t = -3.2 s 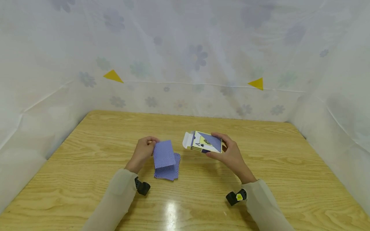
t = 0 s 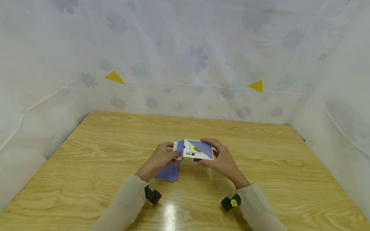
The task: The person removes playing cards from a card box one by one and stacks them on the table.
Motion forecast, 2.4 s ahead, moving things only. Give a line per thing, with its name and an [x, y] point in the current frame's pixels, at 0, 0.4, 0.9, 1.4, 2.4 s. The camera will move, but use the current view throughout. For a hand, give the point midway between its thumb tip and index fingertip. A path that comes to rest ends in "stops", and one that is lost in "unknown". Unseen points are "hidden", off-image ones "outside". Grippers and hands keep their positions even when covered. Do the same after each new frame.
playing card box: [198, 150] [201, 148] [202, 147] [204, 146] [207, 144]
blue-backed playing card: [180, 147] [181, 147] [181, 146] [182, 144] [173, 140]
left hand: [181, 149] [179, 148] [177, 146] [177, 144] [162, 138]
right hand: [201, 151] [203, 149] [205, 148] [207, 147] [210, 146]

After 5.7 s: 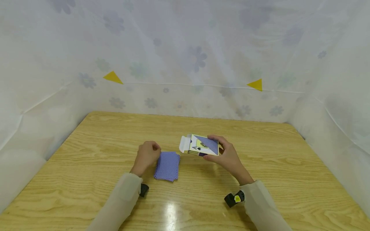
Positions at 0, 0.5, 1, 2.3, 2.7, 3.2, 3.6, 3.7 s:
playing card box: [204, 146] [201, 147] [196, 151] [198, 150] [202, 147] [205, 145] stops
left hand: [161, 150] [166, 146] [178, 147] [181, 151] [175, 146] [172, 145] [169, 142] [167, 142]
right hand: [207, 147] [204, 148] [200, 152] [201, 151] [205, 148] [208, 146] stops

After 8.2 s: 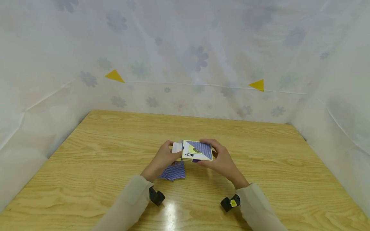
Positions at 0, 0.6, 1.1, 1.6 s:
playing card box: [197, 151] [200, 149] [204, 146] [207, 144]
blue-backed playing card: hidden [180, 148] [183, 145] [181, 140]
left hand: [183, 149] [179, 148] [180, 147] [170, 139]
right hand: [200, 151] [203, 150] [207, 147] [211, 145]

